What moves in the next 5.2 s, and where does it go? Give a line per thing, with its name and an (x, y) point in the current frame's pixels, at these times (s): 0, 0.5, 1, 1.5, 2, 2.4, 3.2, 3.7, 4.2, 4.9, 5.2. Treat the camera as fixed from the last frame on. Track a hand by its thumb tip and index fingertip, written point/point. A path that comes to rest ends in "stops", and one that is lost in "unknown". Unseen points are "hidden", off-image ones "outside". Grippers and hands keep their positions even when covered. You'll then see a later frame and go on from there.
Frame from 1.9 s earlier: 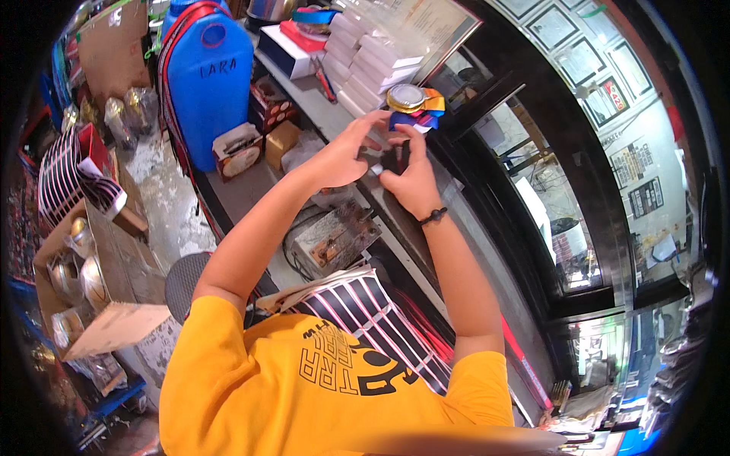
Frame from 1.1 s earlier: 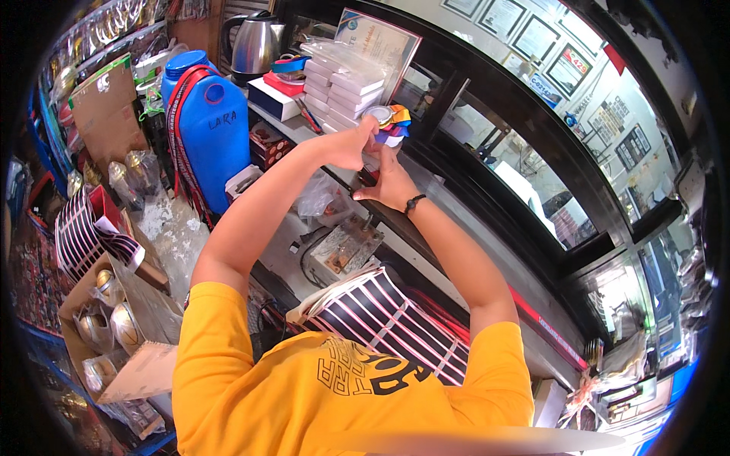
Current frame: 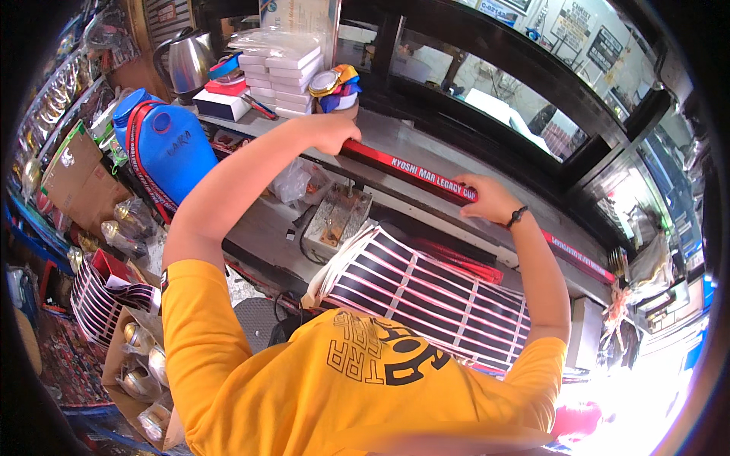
stack of red printed lanyard straps: (508, 217) (504, 212) (482, 202) (497, 211) (521, 223) stops
left hand: (335, 149)/(356, 144) (328, 155)/(351, 141) (323, 143)/(341, 136) (311, 150)/(334, 131) (395, 214)/(418, 180) (452, 343)/(464, 322) (442, 337)/(446, 304) (440, 336)/(446, 303) (522, 348)/(529, 327) unknown
right hand: (463, 213)/(456, 180) (465, 208)/(458, 180) (466, 211)/(462, 177) (524, 246)/(523, 211) (551, 320)/(553, 309) (499, 347)/(503, 341) (541, 319)/(546, 320) (540, 320)/(551, 328) (539, 324)/(547, 326) stops

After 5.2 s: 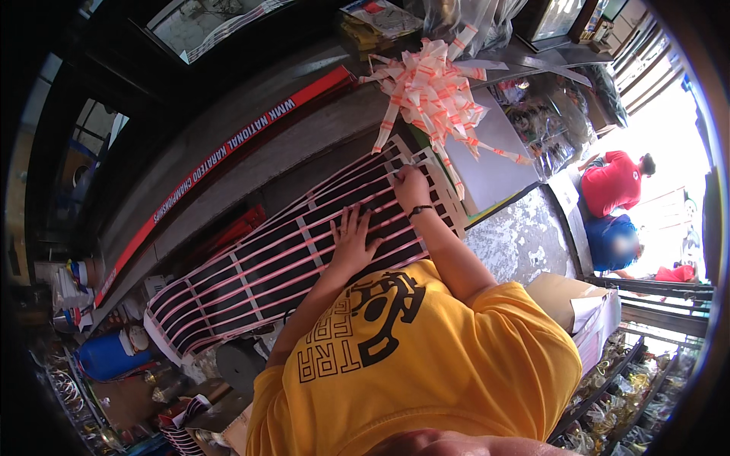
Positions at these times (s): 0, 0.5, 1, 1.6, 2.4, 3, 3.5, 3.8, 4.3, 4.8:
left hand: (381, 240)/(368, 212) (377, 202)/(369, 182) (390, 175)/(389, 172) (390, 180)/(390, 176) (389, 180)/(388, 177) (388, 177)/(388, 176) (385, 184)/(389, 170) (384, 182)/(386, 169) (386, 187)/(388, 170) (386, 188)/(388, 165)
right hand: (392, 181)/(401, 176) (387, 180)/(400, 174) (391, 180)/(395, 177) (391, 181)/(395, 179) (392, 183)/(393, 180) (391, 184)/(394, 180) (397, 185)/(393, 177) (405, 183)/(403, 175) (405, 188)/(410, 177) (397, 182)/(401, 176)

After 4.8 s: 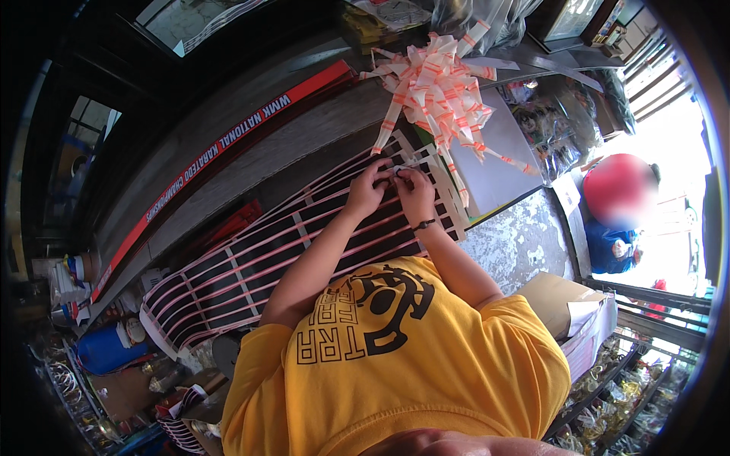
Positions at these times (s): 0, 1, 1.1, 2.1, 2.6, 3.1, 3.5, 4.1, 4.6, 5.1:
left hand: (385, 185)/(389, 161) (384, 189)/(393, 171) (384, 189)/(393, 171) (399, 181)/(400, 157) (401, 180)/(403, 160) (400, 182)/(410, 161) (402, 179)/(407, 156) (397, 176)/(397, 153) (400, 175)/(398, 155) (398, 169)/(397, 153)

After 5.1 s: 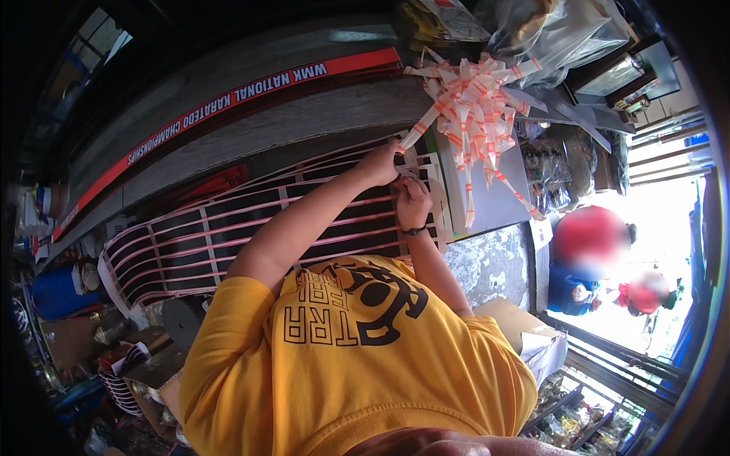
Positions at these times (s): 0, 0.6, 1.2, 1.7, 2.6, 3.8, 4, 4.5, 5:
strip of white tape with orange marks: (406, 173) (407, 171) (405, 169) (406, 172) (401, 181) (407, 205) (406, 203) (404, 207) (405, 217)
left hand: (394, 168)/(398, 152) (395, 165)/(397, 154) (390, 186)/(394, 169) (384, 206)/(383, 178) (391, 213)/(387, 185) (390, 211)/(395, 187) (386, 213)/(393, 189) (390, 222)/(390, 195) (389, 221)/(390, 195)
right hand: (401, 185)/(401, 181) (406, 187)/(401, 177) (404, 182)/(402, 179) (405, 186)/(403, 185) (405, 189)/(404, 188) (419, 216)/(421, 215) (418, 211)/(420, 210) (414, 216)/(415, 214) (421, 230)/(421, 229)

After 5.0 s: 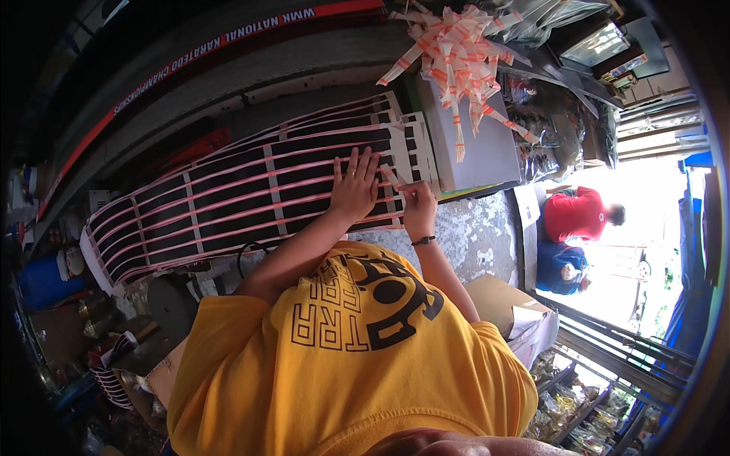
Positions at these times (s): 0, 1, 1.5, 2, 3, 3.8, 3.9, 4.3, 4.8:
strip of white tape with orange marks: (391, 178) (402, 173) (394, 158) (389, 167) (401, 190) (418, 198) (421, 199) (436, 198) (447, 189)
left hand: (375, 182)/(376, 155) (372, 183)/(378, 162) (364, 162)/(368, 139) (367, 173)/(369, 149) stops
right hand: (408, 191)/(408, 189) (415, 185)/(417, 184) (408, 171)/(411, 171) (410, 182)/(411, 180) (436, 202)/(437, 200) (469, 203)/(471, 202) (470, 204)/(472, 202) (485, 202)/(490, 199) (495, 189)/(502, 185)

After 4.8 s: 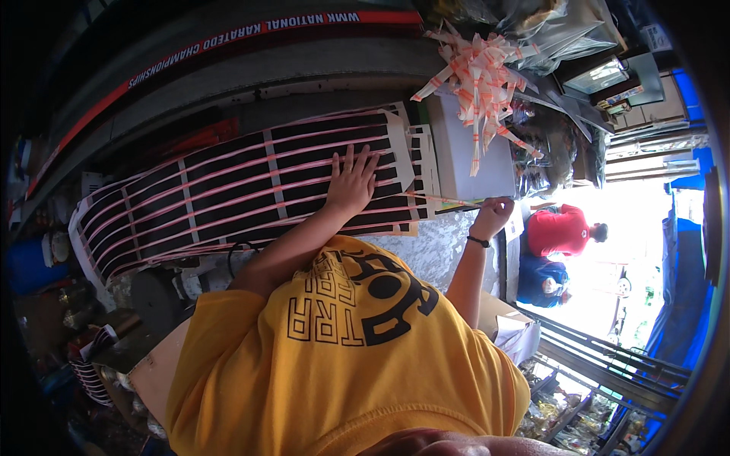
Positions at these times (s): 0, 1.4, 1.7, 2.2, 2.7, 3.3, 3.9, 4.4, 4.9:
strip of white tape with orange marks: (445, 199) (476, 58) hidden hidden hidden hidden hidden hidden hidden
single black lanyard strap: hidden hidden hidden (233, 148) (233, 148) (233, 148) (232, 152) (240, 142) (246, 139)
right hand: (491, 203)/(497, 199) (482, 72)/(485, 49) (496, 62)/(507, 55) (391, 192)/(391, 184) (285, 147)/(287, 130) (281, 146)/(291, 130) (280, 142)/(294, 135) (281, 144)/(291, 136) (278, 140)/(284, 136)

